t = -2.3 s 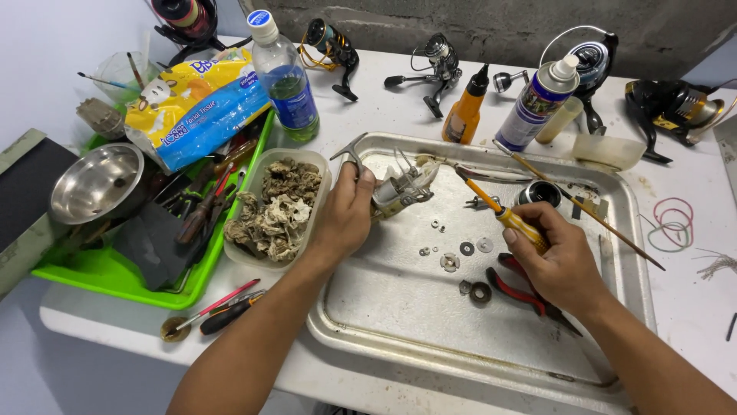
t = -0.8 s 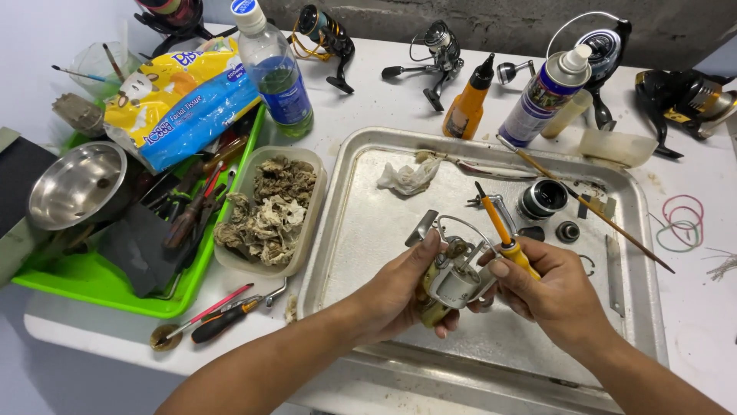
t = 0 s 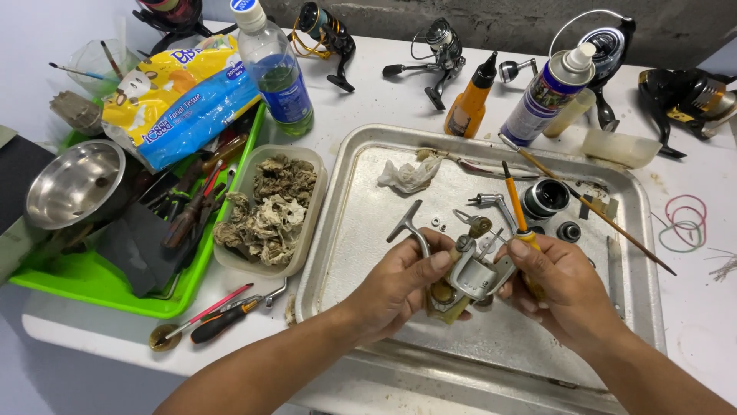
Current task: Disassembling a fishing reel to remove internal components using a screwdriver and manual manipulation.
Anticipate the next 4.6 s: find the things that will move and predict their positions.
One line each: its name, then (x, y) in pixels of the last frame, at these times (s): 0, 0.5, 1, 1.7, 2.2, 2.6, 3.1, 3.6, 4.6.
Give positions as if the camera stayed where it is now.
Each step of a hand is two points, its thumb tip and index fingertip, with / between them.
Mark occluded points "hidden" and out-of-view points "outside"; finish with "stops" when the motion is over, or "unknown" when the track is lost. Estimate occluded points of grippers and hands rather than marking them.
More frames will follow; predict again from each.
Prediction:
silver fishing reel body: (466, 274) (450, 278) (406, 229) (406, 236) (411, 246) (415, 248) (418, 250) (420, 252) (422, 263)
yellow screwdriver: (524, 233) (504, 238) (509, 268) (494, 275) (498, 278) (498, 278) (480, 262) (480, 263) (538, 247)
left hand: (446, 259)/(450, 253) (470, 315)/(466, 228) (419, 233)/(417, 194) (423, 231)/(422, 198) (431, 232)/(426, 199) (432, 234)/(428, 202) (435, 235)/(433, 206) (437, 239)/(434, 207) (427, 242)/(442, 215)
right hand: (514, 243)/(499, 265) (494, 254)/(474, 262) (507, 290)/(501, 260) (492, 296)/(481, 258) (497, 301)/(486, 260) (494, 299)/(480, 260) (502, 284)/(485, 255) (519, 283)/(485, 254) (534, 258)/(533, 225)

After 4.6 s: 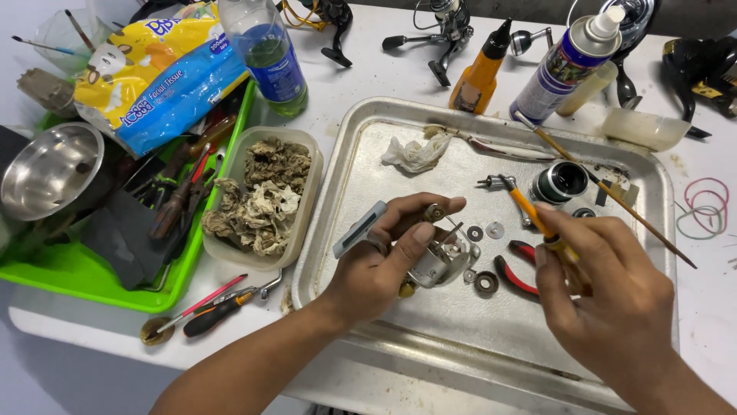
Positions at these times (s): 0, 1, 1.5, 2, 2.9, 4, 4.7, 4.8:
silver fishing reel body: (424, 256) (426, 265) (413, 250) (400, 226) (398, 208) (408, 221) (446, 251) (459, 258)
yellow screwdriver: (549, 236) (544, 225) (527, 234) (446, 290) (492, 299) stops
black and orange screwdriver: hidden hidden hidden hidden hidden (515, 258) (606, 225) (624, 220)
left hand: (429, 233)/(446, 203) (426, 236)/(445, 213) (410, 225)/(426, 195) (402, 202)/(410, 171) (414, 211)/(419, 180) (408, 196)/(410, 167) (448, 226)/(460, 197) (464, 232)/(478, 206)
right hand: (544, 249)/(545, 213) (534, 234)/(534, 202) (520, 255)/(515, 218) (460, 309)/(451, 290) (207, 302)/(219, 305) (518, 285)/(533, 267) (576, 240)/(578, 215) (612, 232)/(579, 193)

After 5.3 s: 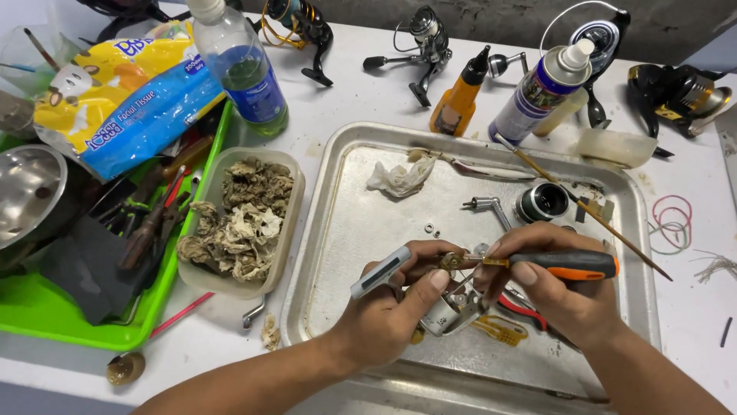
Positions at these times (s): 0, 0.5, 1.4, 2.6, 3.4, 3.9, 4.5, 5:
silver fishing reel body: (443, 300) (438, 299) (443, 303) (449, 306) (430, 288) (433, 284) (434, 286) (442, 301)
black and orange screwdriver: (553, 264) (541, 281) (542, 289) (552, 292) (540, 287) (538, 300) (532, 309) (559, 282)
right hand: (519, 270)/(494, 254) (505, 288)/(481, 273) (502, 293)/(474, 283) (508, 296)/(483, 291) (494, 284)/(472, 267) (485, 289)/(470, 274) (475, 296)/(463, 279) (515, 285)/(520, 265)

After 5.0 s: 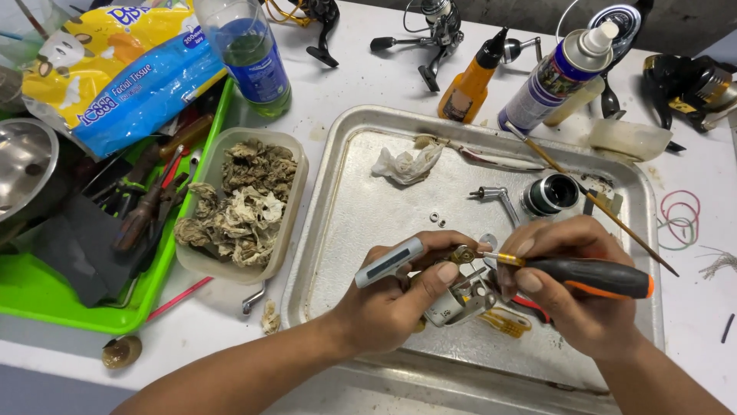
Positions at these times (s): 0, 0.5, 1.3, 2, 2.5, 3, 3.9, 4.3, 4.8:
silver fishing reel body: (449, 290) (432, 277) (445, 285) (443, 270) (438, 278) (440, 291) (433, 316) stops
black and orange screwdriver: (572, 274) (556, 294) (558, 290) (505, 328) (547, 307) (557, 306) (577, 231) (545, 229) (526, 228)
left hand: (451, 272)/(472, 243) (448, 262)/(460, 233) (448, 270)/(469, 240) (437, 280)/(455, 233) (449, 263)/(467, 236) (449, 268)/(468, 242) (447, 279)/(480, 264) (445, 276)/(476, 262) (448, 285)/(478, 265)
right hand: (526, 276)/(532, 256) (522, 286)/(516, 263) (521, 293)/(501, 274) (471, 296)/(472, 281) (497, 295)/(489, 278) (508, 298)/(498, 281) (561, 234)/(541, 212) (538, 232)/(513, 210) (510, 235)/(499, 208)

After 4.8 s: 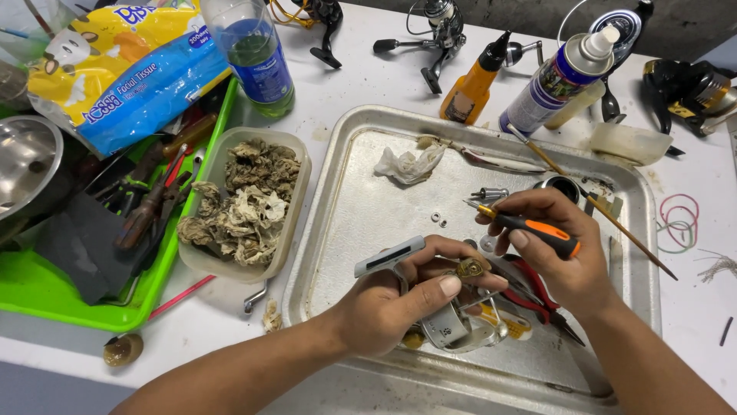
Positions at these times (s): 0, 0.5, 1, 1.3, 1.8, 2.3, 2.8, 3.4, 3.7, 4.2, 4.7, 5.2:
silver fishing reel body: (443, 314) (380, 206) (407, 254) (399, 263) (396, 266) (412, 251) stops
yellow screwdriver: (497, 319) (497, 319) (497, 319) (497, 319) (463, 312) (508, 300) (483, 308) (488, 315) (514, 334) (581, 319) (515, 326) (504, 303)
black and orange screwdriver: (530, 228) (471, 245) (477, 212) (471, 217) (487, 225) stops
left hand: (452, 284)/(482, 264) (368, 177)/(362, 136) (401, 224)/(428, 197) (391, 239)/(421, 215) (375, 267)/(433, 235) (404, 259)/(406, 239) (443, 289)/(416, 286) (434, 289)/(405, 283) (452, 295)/(460, 282) (442, 264)/(447, 249) (456, 289)/(450, 277) (460, 305)/(450, 251)
right hand: (514, 235)/(502, 209) (447, 259)/(451, 230) (476, 233)/(464, 216) (472, 240)/(479, 228) (454, 314)/(481, 304) (486, 300)/(496, 286) (463, 288)/(470, 277) (462, 291)/(467, 266) (469, 295)/(458, 280) (518, 280)/(493, 242) (487, 301)/(464, 274) (478, 296)/(476, 272)

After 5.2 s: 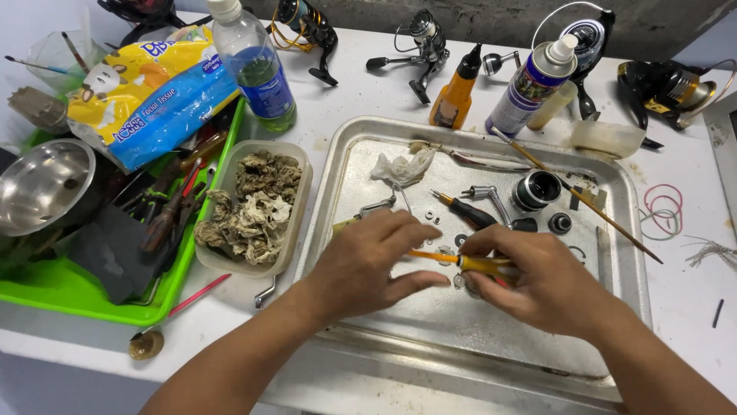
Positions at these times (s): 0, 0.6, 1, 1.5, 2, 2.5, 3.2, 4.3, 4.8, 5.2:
silver fishing reel body: (371, 214) (391, 234) (390, 218) (396, 241) (413, 230) (423, 247) (421, 268) (378, 253) (374, 250) (372, 248)
yellow screwdriver: (470, 263) (517, 222) (510, 246) (482, 274) (509, 229) (457, 292) (503, 230) (463, 290) (457, 282) (459, 282)
left hand: (447, 285)/(436, 237) (401, 249)/(385, 188) (411, 224)/(421, 180) (375, 213)/(417, 231) (392, 208)/(421, 197) (431, 245)/(429, 232) (406, 247)/(416, 230) (376, 219)/(399, 249) (372, 218)/(385, 243) (374, 224)/(377, 242)
right hand: (468, 281)/(465, 259) (520, 242)/(515, 216) (517, 263)/(504, 242) (497, 284)/(471, 271) (489, 249)/(493, 239) (441, 283)/(455, 272) (473, 250)/(480, 253) (460, 303)/(445, 295) (458, 298)/(443, 276) (459, 299)/(447, 275)

